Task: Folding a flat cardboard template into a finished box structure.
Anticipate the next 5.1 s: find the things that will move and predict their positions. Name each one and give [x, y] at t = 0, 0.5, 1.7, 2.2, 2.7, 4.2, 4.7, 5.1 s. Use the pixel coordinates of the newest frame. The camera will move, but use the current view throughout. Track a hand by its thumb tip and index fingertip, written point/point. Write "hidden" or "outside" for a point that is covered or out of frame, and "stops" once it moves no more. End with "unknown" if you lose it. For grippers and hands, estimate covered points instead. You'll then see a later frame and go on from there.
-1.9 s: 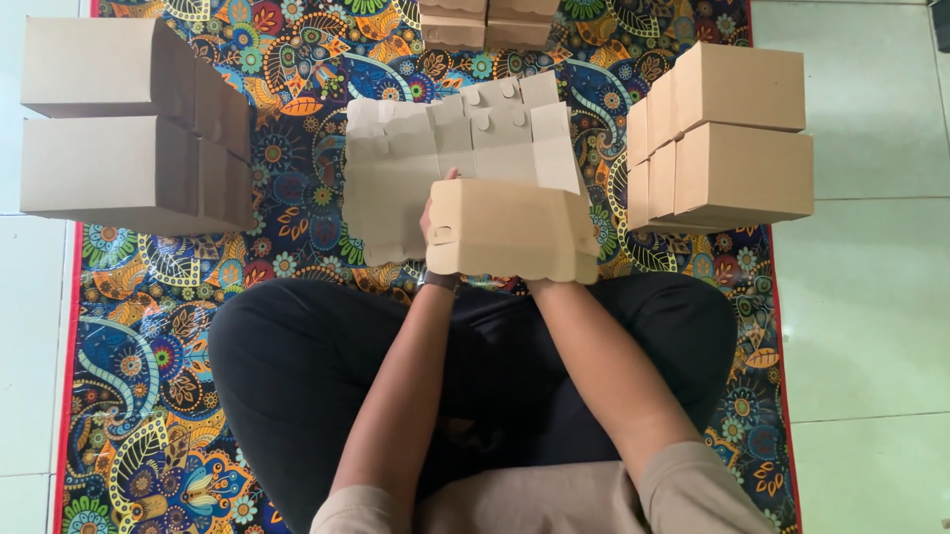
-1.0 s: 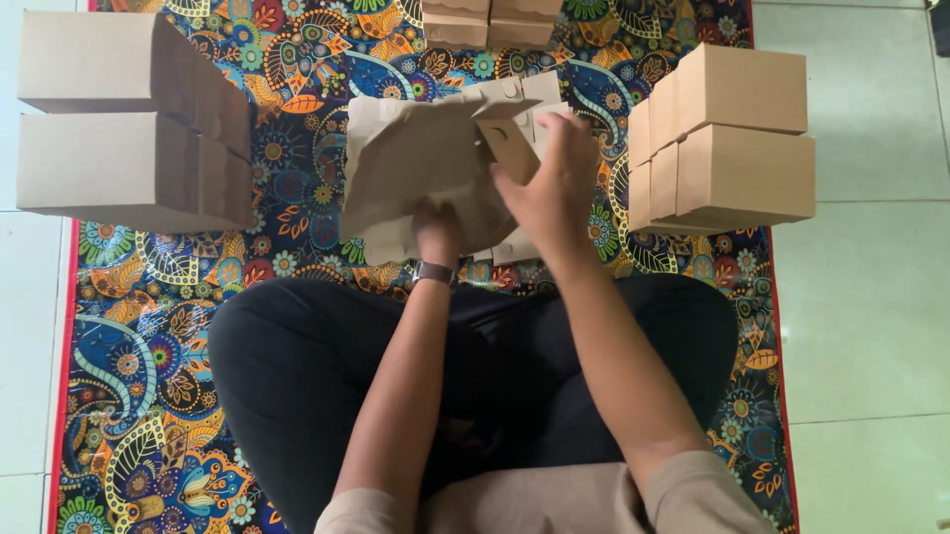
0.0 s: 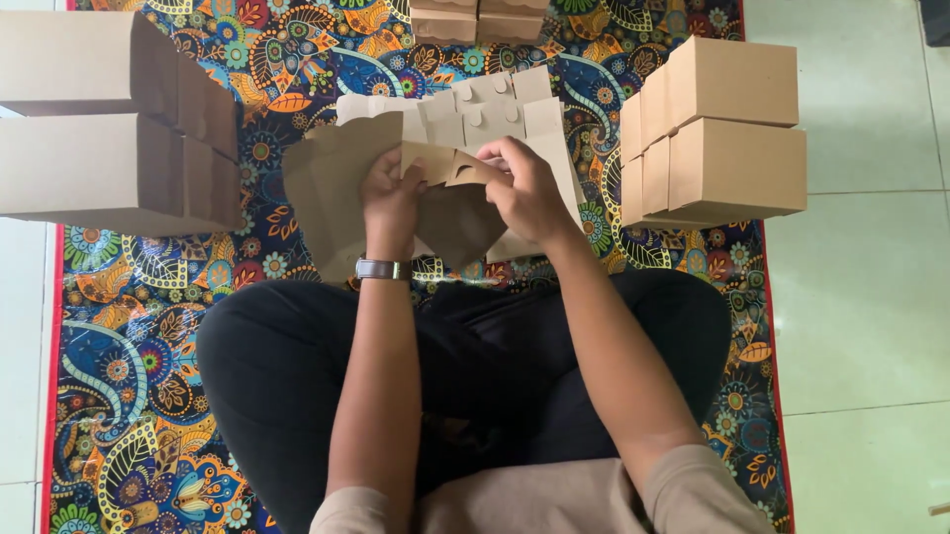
brown cardboard box with scalloped lid: [408, 193] [416, 192] [422, 197] [421, 206] [423, 205] [436, 208] [433, 221] [425, 229]
left hand: [420, 163]/[412, 150] [458, 182]/[454, 167] [460, 177]/[462, 183] [453, 175]/[456, 176] [453, 173]/[457, 174] [460, 188]/[472, 179] [443, 181]/[456, 183] [426, 186]/[424, 190]
right hand: [489, 191]/[478, 158] [481, 188]/[474, 169] [475, 174]/[484, 181] [472, 174]/[484, 184] [472, 176]/[485, 183] [468, 174]/[470, 174] [453, 195]/[461, 177] [458, 198]/[462, 167]

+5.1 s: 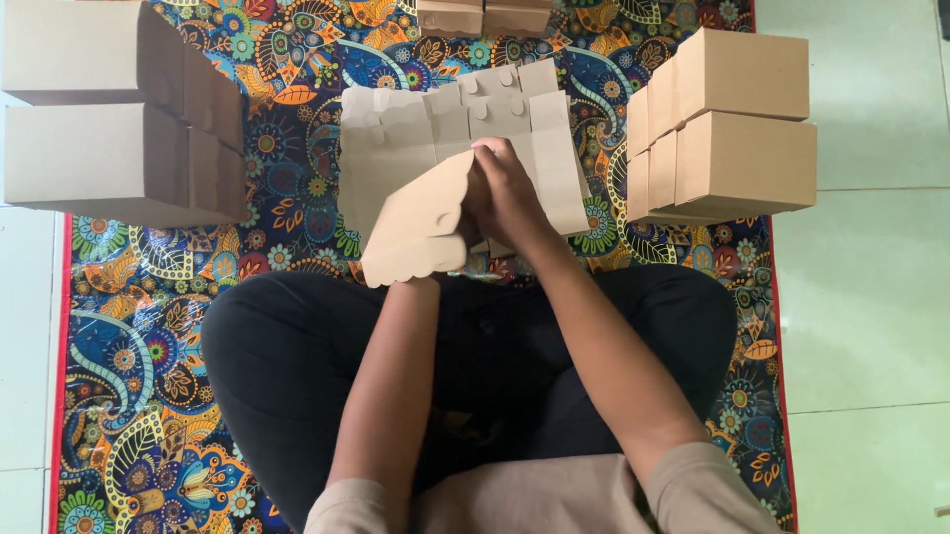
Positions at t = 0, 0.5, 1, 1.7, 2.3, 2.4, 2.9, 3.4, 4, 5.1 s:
brown cardboard box with scalloped lid: [430, 218] [456, 155] [480, 169] [480, 161] [479, 162] [479, 161] [479, 165] [493, 165] [493, 162] [454, 160]
left hand: [431, 175]/[429, 179] [394, 152]/[380, 149] [455, 158]/[461, 149] [453, 148]/[455, 147] [454, 148]/[455, 150] [455, 148]/[457, 151] [459, 149]/[458, 150] [481, 154]/[463, 142] [477, 159]/[448, 124] [363, 139]/[360, 135]
right hand: [463, 186]/[467, 155] [517, 149]/[516, 138] [485, 140]/[492, 153] [467, 151]/[469, 154] [466, 153]/[473, 159] [467, 153]/[474, 160] [461, 157]/[470, 162] [468, 155]/[472, 152] [471, 147]/[469, 156] [503, 131]/[543, 93]

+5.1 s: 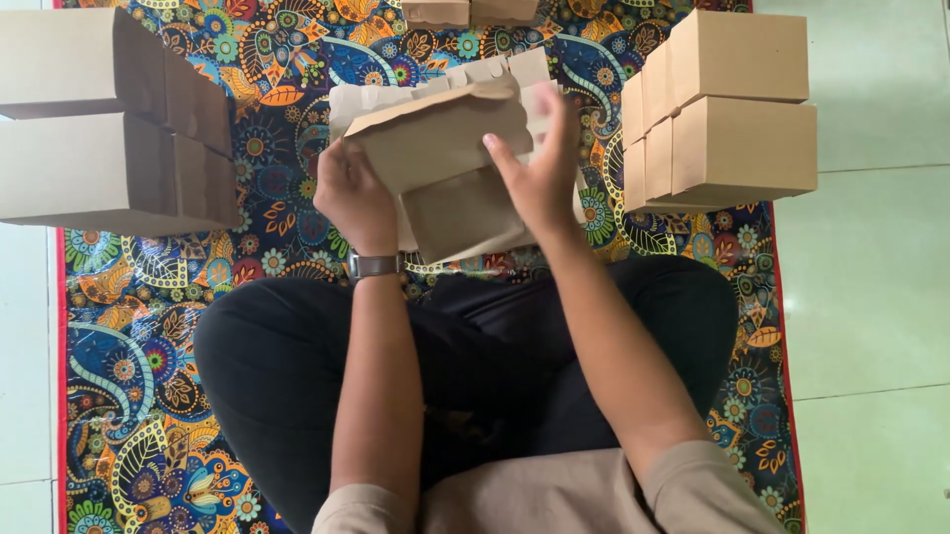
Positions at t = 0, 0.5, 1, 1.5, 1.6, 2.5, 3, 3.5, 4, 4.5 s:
brown cardboard box with scalloped lid: [445, 166] [456, 161] [448, 159] [449, 154] [448, 153] [451, 155] [464, 166] [474, 173] [475, 185] [469, 182]
left hand: [354, 147]/[351, 143] [415, 142]/[405, 140] [445, 159]/[441, 152] [457, 164]/[455, 151] [456, 166]/[454, 149] [461, 163]/[460, 151] [411, 172]/[393, 150] [423, 173]/[417, 157] [410, 187]/[418, 164] [417, 175]/[418, 195]
right hand: [494, 136]/[533, 98] [482, 140]/[481, 131] [470, 145]/[472, 148] [465, 149]/[467, 157] [462, 152]/[465, 154] [454, 163]/[476, 151] [514, 160]/[512, 109] [538, 156]/[528, 113] [549, 186]/[522, 157] [536, 202]/[513, 173]

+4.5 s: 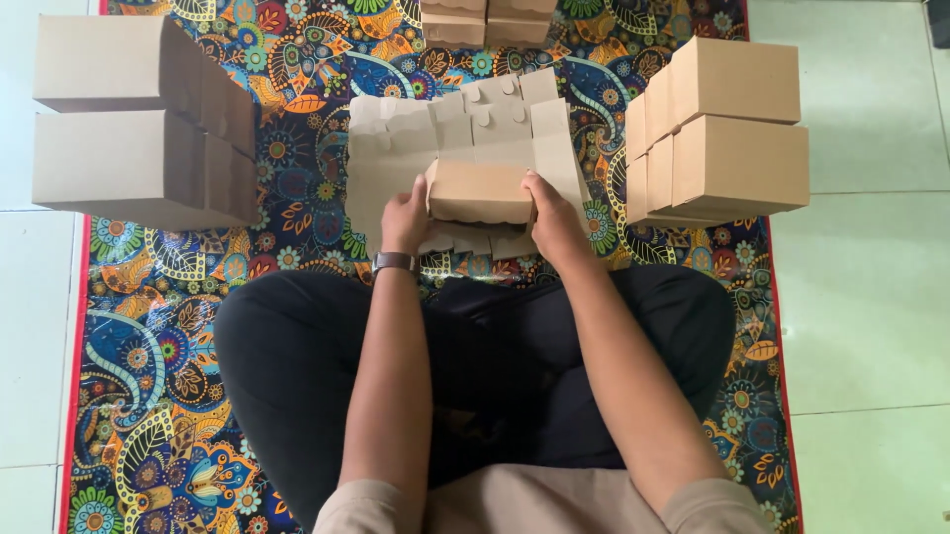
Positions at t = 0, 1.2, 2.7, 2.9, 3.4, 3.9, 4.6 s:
brown cardboard box with scalloped lid: [479, 193] [482, 199] outside outside outside outside outside
left hand: [429, 185]/[428, 204] [434, 209]/[433, 202] [415, 49]/[360, 35] [416, 59]/[362, 28] [415, 65]/[363, 30] [451, 64]/[425, 24] [451, 59]/[430, 40]
right hand: [544, 214]/[523, 186] [509, 218]/[529, 198] [487, 202]/[497, 185] [486, 201]/[495, 184] [481, 206]/[491, 190] stops

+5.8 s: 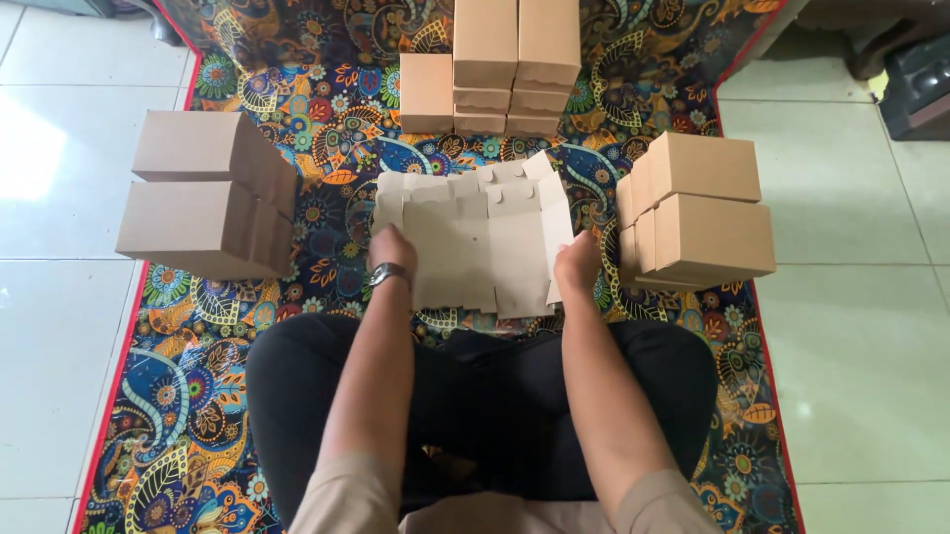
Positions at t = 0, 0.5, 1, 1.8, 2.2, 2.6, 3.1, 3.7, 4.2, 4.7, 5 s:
flat die-cut cardboard box template: [475, 237] [472, 243] [472, 240] [481, 230] [491, 197] [466, 211] [464, 218] [503, 230] [505, 240] [467, 218] [467, 221]
left hand: [401, 245]/[399, 243] [389, 242]/[387, 244] [405, 242]/[392, 235] [409, 226]/[417, 243] [416, 223]/[392, 225] [391, 205]/[383, 217] [397, 210]/[385, 217] [454, 261]/[428, 268] [455, 280]/[449, 280] [416, 268]/[408, 266] [462, 294]/[452, 289]
right hand: [562, 246]/[577, 243] [563, 246]/[572, 245] [556, 238]/[565, 238] [551, 231]/[561, 229] [577, 198]/[595, 195] [577, 220]/[580, 214] [536, 250]/[544, 248] [477, 301]/[475, 308] [478, 313]/[473, 300] [478, 299]/[476, 296] [488, 282]/[482, 281]

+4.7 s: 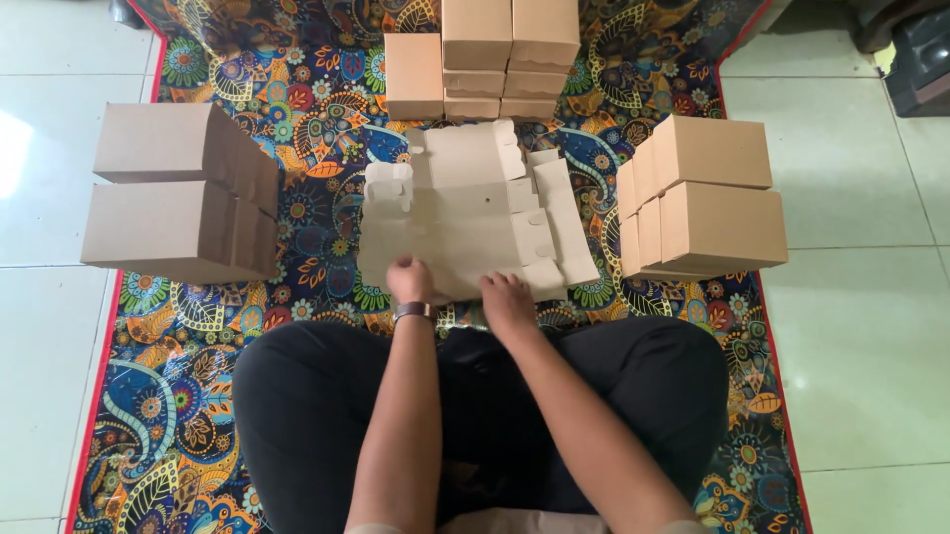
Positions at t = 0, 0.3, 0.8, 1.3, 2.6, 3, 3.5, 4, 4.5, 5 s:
flat die-cut cardboard box template: [475, 211] [476, 216] [472, 208] [465, 214] [465, 246] [457, 263] [449, 269] [460, 222] [496, 186] [455, 239]
left hand: [420, 261]/[412, 258] [470, 290]/[459, 283] [437, 270]/[418, 261] [431, 271]/[414, 238] [465, 286]/[463, 261] [446, 279]/[410, 261] [444, 283]/[408, 269] [464, 275]/[414, 243] [438, 230]/[441, 235] [383, 252]/[354, 223]
right hand: [487, 296]/[485, 292] [497, 277]/[491, 276] [504, 265]/[517, 251] [500, 264]/[522, 234] [501, 248]/[497, 238] [511, 292]/[485, 261] [513, 300]/[476, 268] [495, 220]/[504, 227] [549, 168]/[545, 171] [534, 214]/[548, 206]

